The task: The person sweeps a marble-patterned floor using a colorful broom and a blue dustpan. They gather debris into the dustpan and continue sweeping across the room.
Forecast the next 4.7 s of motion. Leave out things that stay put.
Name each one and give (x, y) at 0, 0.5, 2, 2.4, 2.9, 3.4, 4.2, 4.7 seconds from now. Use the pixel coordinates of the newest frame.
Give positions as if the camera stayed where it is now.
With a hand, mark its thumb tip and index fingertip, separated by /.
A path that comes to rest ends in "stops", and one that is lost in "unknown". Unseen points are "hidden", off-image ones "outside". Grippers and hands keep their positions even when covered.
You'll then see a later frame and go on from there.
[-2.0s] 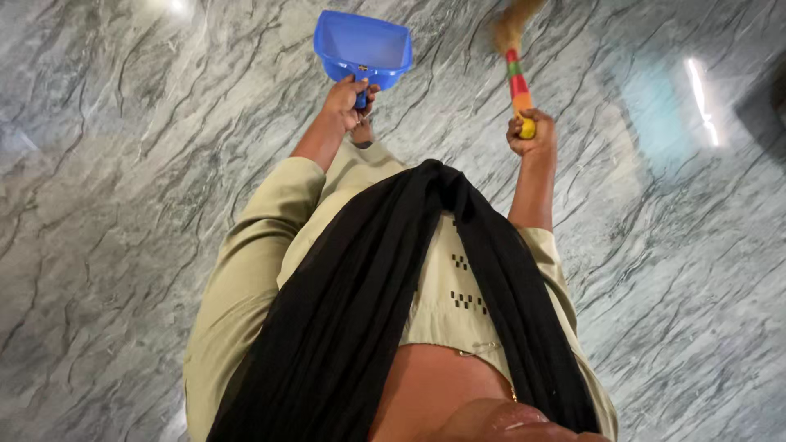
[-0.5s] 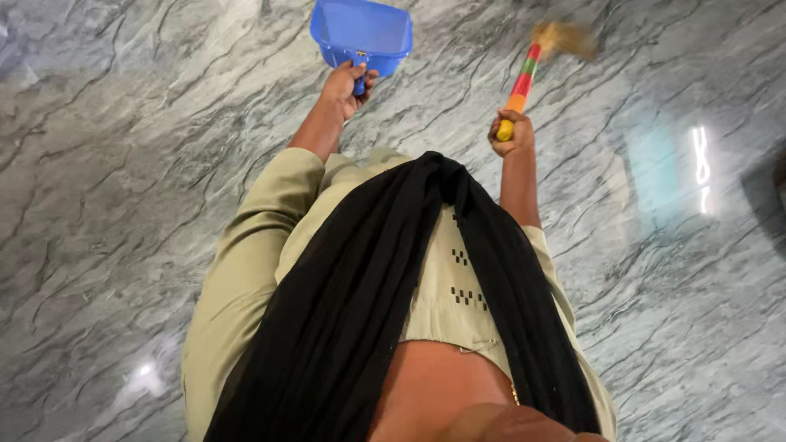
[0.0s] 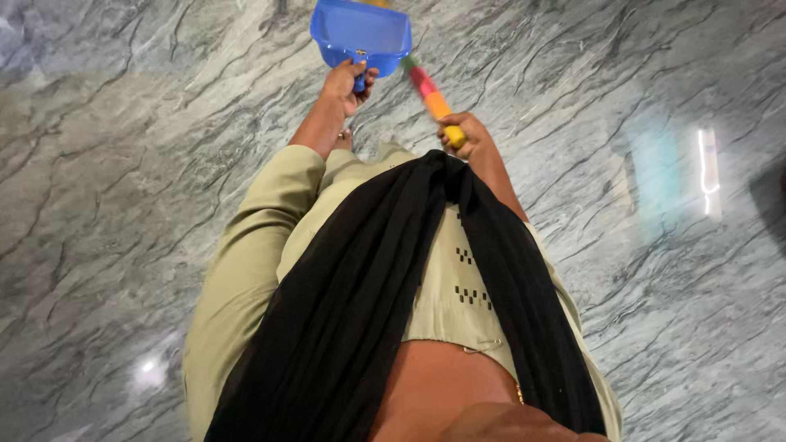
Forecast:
blue plastic dustpan: (361, 37) (359, 25) (387, 32) (404, 51) (411, 57) (399, 63) (373, 39) (304, 30)
grass broom with multicolored handle: (410, 64) (454, 51) (506, 58) (581, 90) (466, 60) (482, 56) (490, 54) (356, 52)
left hand: (365, 60)/(367, 60) (361, 46)/(363, 47) (387, 52)/(390, 54) (406, 68)/(410, 73) (412, 73)/(418, 79) (403, 80)/(407, 85) (376, 59)/(379, 60) (314, 47)/(319, 47)
right hand: (440, 117)/(441, 122) (477, 112)/(470, 117) (503, 105)/(502, 109) (553, 109)/(554, 115) (480, 136)/(479, 136) (511, 113)/(507, 117) (473, 115)/(477, 121) (413, 95)/(415, 92)

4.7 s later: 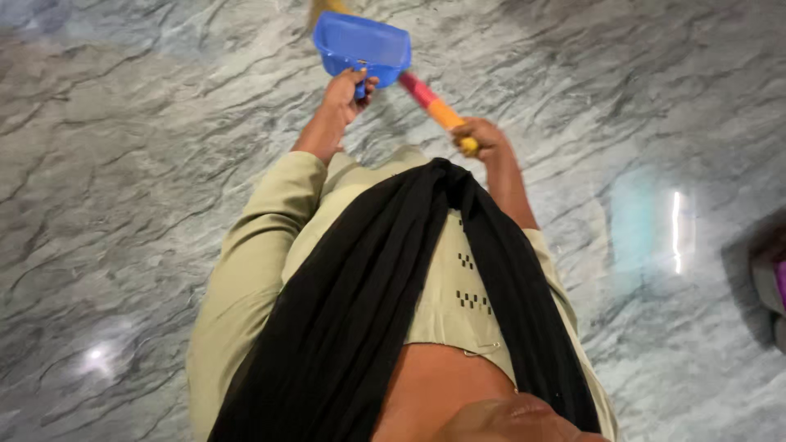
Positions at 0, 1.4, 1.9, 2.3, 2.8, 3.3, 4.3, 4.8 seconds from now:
blue plastic dustpan: (362, 50) (307, 1) outside (259, 3) (271, 12) (329, 39) (387, 83) (398, 104)
grass broom with multicolored handle: (407, 80) (369, 19) outside outside (331, 30) (418, 63) (473, 126) (531, 153)
left hand: (369, 67)/(372, 69) (302, 27)/(306, 23) (267, 17)/(271, 15) (258, 26)/(265, 27) (271, 33)/(276, 31) (327, 52)/(332, 60) (377, 96)/(381, 100) (390, 119)/(394, 122)
right hand: (452, 128)/(453, 125) (412, 85)/(411, 71) (411, 41)/(414, 45) (368, 59)/(369, 39) (394, 85)/(396, 82) (416, 116)/(417, 121) (471, 173)/(467, 178) (501, 191)/(500, 194)

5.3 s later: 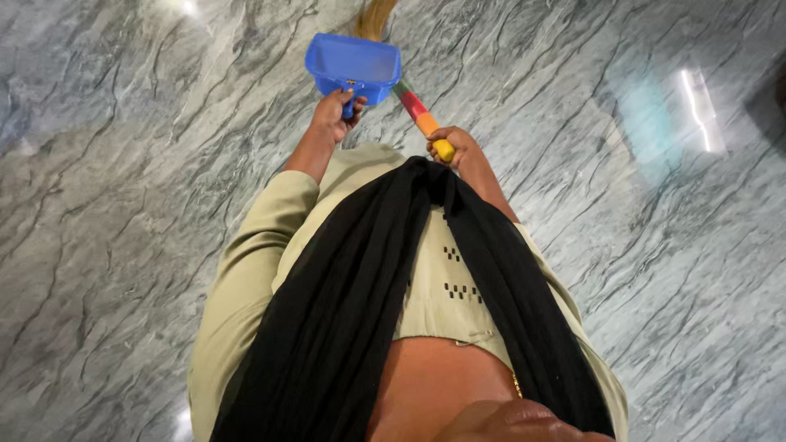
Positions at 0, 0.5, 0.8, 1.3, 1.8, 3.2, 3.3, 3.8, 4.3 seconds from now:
blue plastic dustpan: (354, 69) (383, 76) (399, 70) (411, 80) (404, 81) (410, 86) (411, 85) (402, 80) (402, 83)
grass broom with multicolored handle: (402, 90) (487, 73) (537, 83) (448, 106) (463, 80) (476, 104) (496, 101) (557, 95) (435, 112)
left hand: (353, 89)/(355, 89) (378, 97)/(380, 96) (394, 96)/(396, 93) (399, 96)/(402, 98) (392, 96)/(395, 100) (400, 101)/(402, 104) (400, 101)/(402, 104) (394, 96)/(397, 98) (393, 97)/(397, 102)
right hand: (429, 133)/(431, 136) (497, 121)/(493, 125) (522, 119)/(520, 122) (457, 139)/(457, 142) (480, 129)/(477, 135) (504, 149)/(492, 150) (517, 147)/(505, 149) (541, 144)/(536, 144) (455, 146)/(455, 149)

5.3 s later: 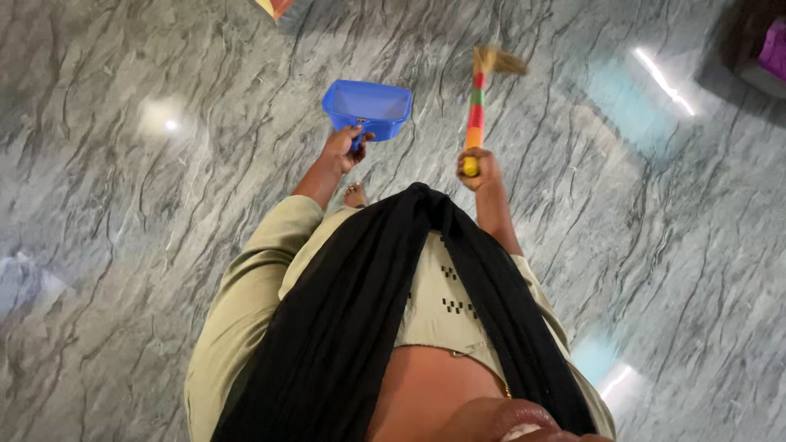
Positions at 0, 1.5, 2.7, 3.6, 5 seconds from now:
blue plastic dustpan: (367, 109) (367, 70) (391, 14) outside outside
grass broom with multicolored handle: (476, 97) (464, 47) (494, 17) outside (469, 9)
left hand: (361, 123)/(364, 124) (358, 82)/(362, 85) (384, 31)/(386, 32) (390, 9)/(391, 10) (420, 14)/(422, 14)
right hand: (465, 145)/(462, 146) (448, 118)/(447, 119) (494, 54)/(493, 61) (464, 35)/(465, 40) (470, 45)/(472, 51)

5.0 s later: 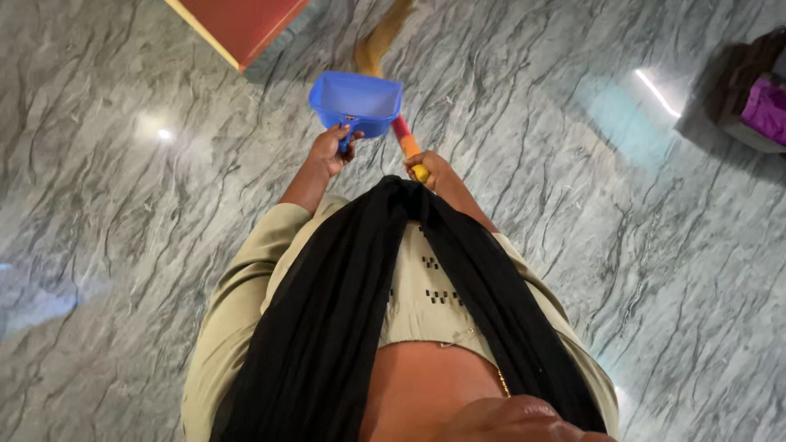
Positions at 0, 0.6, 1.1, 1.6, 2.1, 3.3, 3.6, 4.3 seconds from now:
blue plastic dustpan: (355, 104) (322, 134) (303, 180) (288, 224) (287, 234) (332, 272) (339, 292) (341, 339)
grass broom with multicolored handle: (398, 122) (414, 131) (416, 170) (327, 244) (391, 237) (408, 269) (465, 302) (398, 336)
left hand: (348, 126)/(352, 123) (315, 153)/(317, 152) (297, 198)/(300, 198) (283, 241)/(286, 239) (281, 250)/(288, 251) (328, 285)/(331, 285) (335, 307)/(336, 305) (342, 352)/(347, 353)
right hand: (401, 156)/(403, 161) (427, 168)/(423, 177) (398, 221)/(400, 223) (343, 273)/(344, 275) (402, 275)/(400, 278) (428, 317)/(427, 314) (468, 334)/(465, 334) (425, 378)/(427, 375)

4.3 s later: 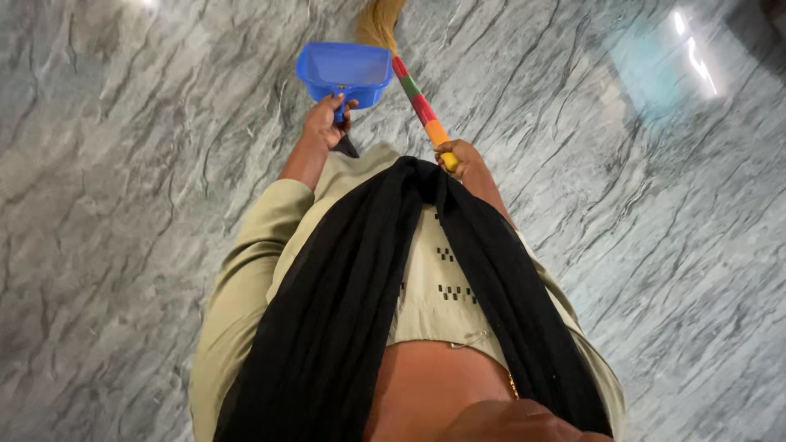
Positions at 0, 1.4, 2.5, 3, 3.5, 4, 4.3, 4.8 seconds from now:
blue plastic dustpan: (344, 74) (299, 103) (207, 137) (195, 148) (236, 183) (223, 181) (222, 141) (205, 99)
grass broom with multicolored handle: (409, 86) (355, 92) (299, 57) (189, 122) (153, 154) (134, 157) (124, 162) (142, 174)
left hand: (343, 92)/(348, 96) (303, 120)/(306, 120) (218, 150)/(223, 153) (216, 144)/(227, 141) (177, 147)/(205, 148) (161, 158)/(190, 162) (151, 167)/(180, 169) (160, 180)/(180, 177)
right hand: (432, 142)/(434, 145) (388, 148)/(390, 150) (300, 85)/(307, 86) (216, 134)/(219, 131) (188, 149)/(196, 149) (197, 154)/(218, 170) (200, 153)/(214, 162) (207, 125)/(206, 118)

